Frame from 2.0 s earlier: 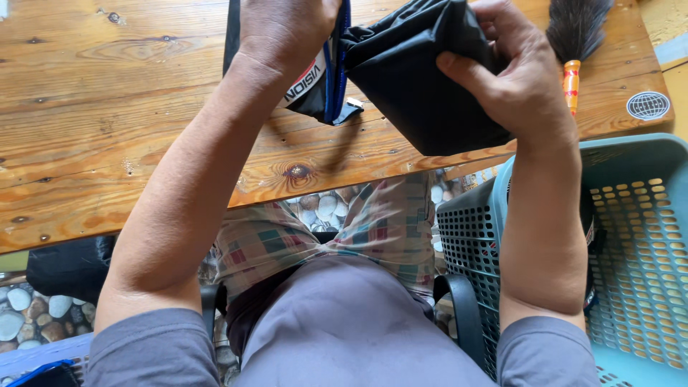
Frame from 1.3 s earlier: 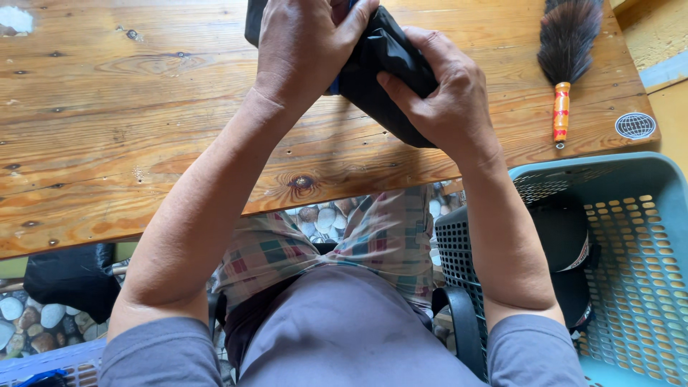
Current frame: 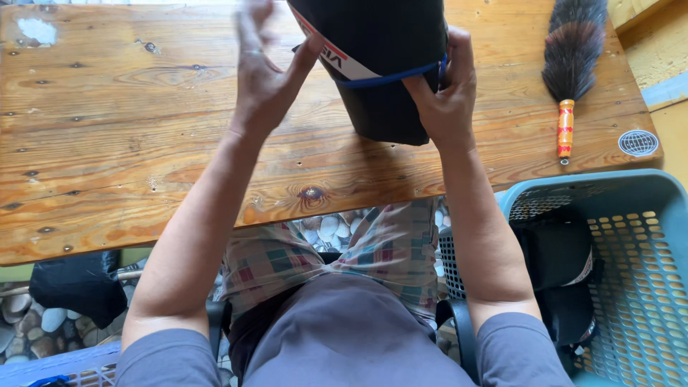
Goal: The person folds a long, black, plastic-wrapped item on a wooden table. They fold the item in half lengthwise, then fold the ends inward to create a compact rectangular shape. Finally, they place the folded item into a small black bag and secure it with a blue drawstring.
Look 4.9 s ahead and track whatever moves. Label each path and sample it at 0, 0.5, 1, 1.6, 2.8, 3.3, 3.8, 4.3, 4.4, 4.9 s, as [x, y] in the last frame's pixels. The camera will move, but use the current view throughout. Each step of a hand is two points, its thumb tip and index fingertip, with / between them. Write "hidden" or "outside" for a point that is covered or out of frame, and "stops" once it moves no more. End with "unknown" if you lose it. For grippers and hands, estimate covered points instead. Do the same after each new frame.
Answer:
black VISION pouch with blue zipper: [374, 34] [355, 11] [367, 23] [364, 61] [356, 78] [349, 54] [334, 32] stops
folded black plastic item: [387, 110] [355, 106] [357, 116] hidden hidden hidden hidden hidden hidden hidden
left hand: [320, 42]/outside [340, 89]/[320, 35] [342, 108]/[321, 60] [338, 117]/[322, 41] [336, 118]/[319, 89] [327, 94]/[306, 61] [324, 38]/outside [330, 42]/[309, 1] [328, 47]/[309, 7] [330, 40]/[306, 9]
right hand: [401, 68]/[431, 44] [384, 76]/[408, 44] [384, 108]/[398, 58] [381, 122]/[384, 86] [375, 99]/[382, 77] [352, 89]/[363, 68] [336, 76]/[340, 42] [343, 82]/[348, 55] [351, 75]/[358, 41] [354, 56]/[362, 31]

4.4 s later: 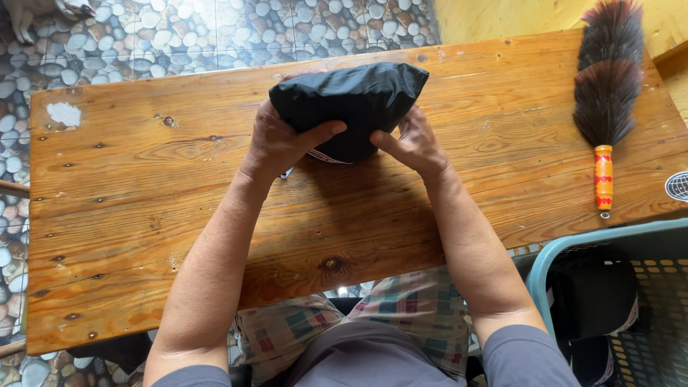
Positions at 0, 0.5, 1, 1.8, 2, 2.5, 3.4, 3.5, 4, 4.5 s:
black VISION pouch with blue zipper: [346, 109] [347, 108] [347, 111] [348, 110] [348, 109] [350, 108] [349, 113] [350, 111] [354, 110] [329, 83]
left hand: [344, 127]/[323, 91] [346, 121]/[320, 93] [340, 128]/[317, 101] [336, 143]/[317, 102] [335, 141]/[316, 108] [335, 131]/[314, 108] [333, 128]/[320, 113] [333, 128]/[321, 112] [341, 143]/[321, 114] [321, 107]/[308, 89]
right hand: [368, 140]/[374, 106] [370, 123]/[377, 99] [370, 124]/[378, 101] [372, 123]/[376, 99] [369, 127]/[376, 99] [361, 129]/[367, 106] [381, 104]/[392, 86] [373, 117]/[385, 90] [360, 128]/[369, 109] [359, 138]/[382, 71]

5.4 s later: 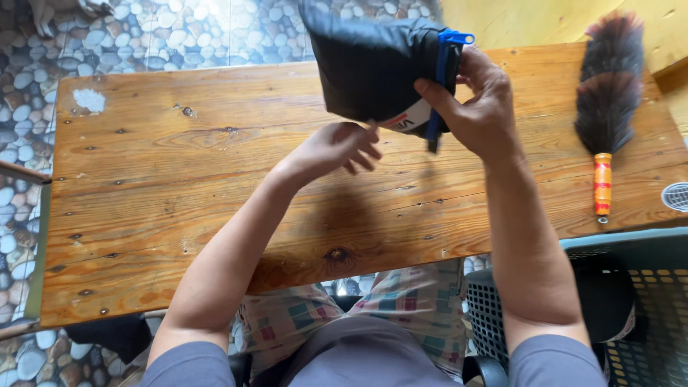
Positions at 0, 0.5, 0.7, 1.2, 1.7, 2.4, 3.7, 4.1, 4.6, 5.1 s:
black VISION pouch with blue zipper: [382, 75] [385, 168] [368, 178] [340, 202] [333, 209] [323, 211] [333, 214] [333, 217] [329, 216] [334, 221]
folded black plastic item: hidden [405, 135] [390, 143] [338, 167] [330, 175] [312, 177] [338, 178] [335, 181] [326, 182] [336, 186]
left hand: [367, 113]/[377, 138] [384, 154]/[378, 119] [357, 158]/[349, 131] [326, 188]/[315, 154] [310, 189]/[314, 178] [306, 187]/[307, 171] [314, 184]/[327, 173] [321, 200]/[320, 184] [322, 199]/[317, 188] [328, 204]/[324, 193]
right hand: [420, 85]/[427, 66] [387, 159]/[405, 134] [386, 191]/[381, 114] [369, 188]/[367, 164] [356, 193]/[352, 174] [347, 205]/[337, 182] [344, 208]/[345, 184] [343, 207]/[344, 187] [340, 204]/[332, 175] [341, 215]/[342, 186]

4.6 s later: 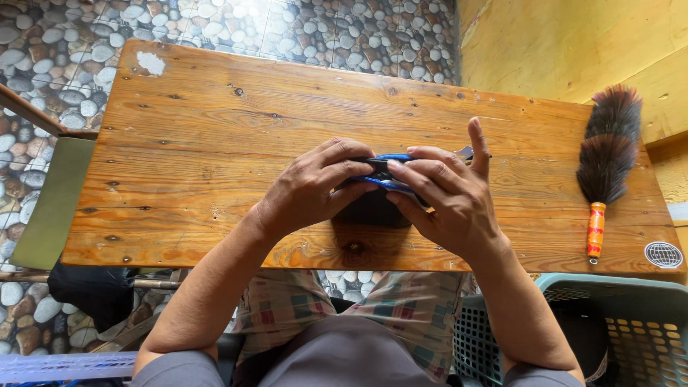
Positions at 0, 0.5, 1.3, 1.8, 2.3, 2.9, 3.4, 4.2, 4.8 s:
folded black plastic item: [380, 169] [387, 174] [392, 170] [384, 168] [384, 174] [384, 179] [384, 182] [383, 181] hidden
left hand: [371, 184]/[370, 173] [378, 189]/[376, 178] [383, 199]/[383, 171] [374, 182]/[381, 153] [375, 179]/[383, 164] [374, 189]/[372, 171] [371, 189]/[369, 181] [371, 189]/[370, 179] [373, 189]/[372, 185]
right hand: [387, 191]/[389, 163] [385, 202]/[392, 175] [404, 184]/[412, 180] [395, 185]/[402, 178] [389, 192]/[400, 183] [390, 192]/[397, 187] [383, 195]/[388, 181] [379, 197]/[384, 180] [381, 185]/[383, 158]

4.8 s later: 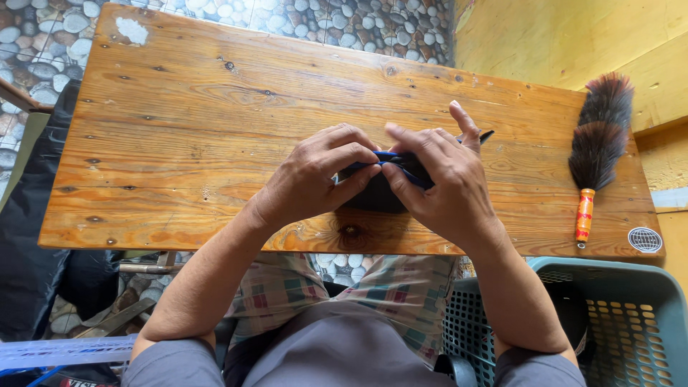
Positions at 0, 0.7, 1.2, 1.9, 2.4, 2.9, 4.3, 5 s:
black VISION pouch with blue zipper: [378, 189] [377, 187] [379, 189] [377, 189] [384, 192] [379, 192] [372, 185] [365, 174]
folded black plastic item: hidden hidden hidden hidden hidden [420, 170] [414, 160] [385, 145]
left hand: [376, 169]/[375, 165] [375, 177]/[372, 150] [379, 178]/[373, 161] [373, 172]/[368, 167] [382, 171]/[379, 144] [385, 168]/[383, 158] [375, 164]/[372, 145] [353, 164]/[351, 135]
right hand: [383, 164]/[387, 136] [387, 160]/[389, 161] [387, 160]/[387, 161] [379, 163]/[378, 158] [392, 157]/[392, 155] [388, 170]/[399, 149] [390, 140]/[405, 148] [393, 177]/[400, 151]

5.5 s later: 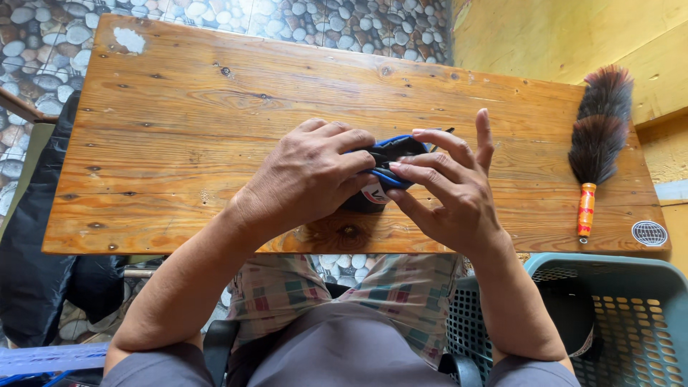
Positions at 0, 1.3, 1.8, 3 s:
right hand: [387, 188]/[390, 168] [388, 179]/[385, 174] [385, 174]/[388, 176] [377, 177]/[378, 170]

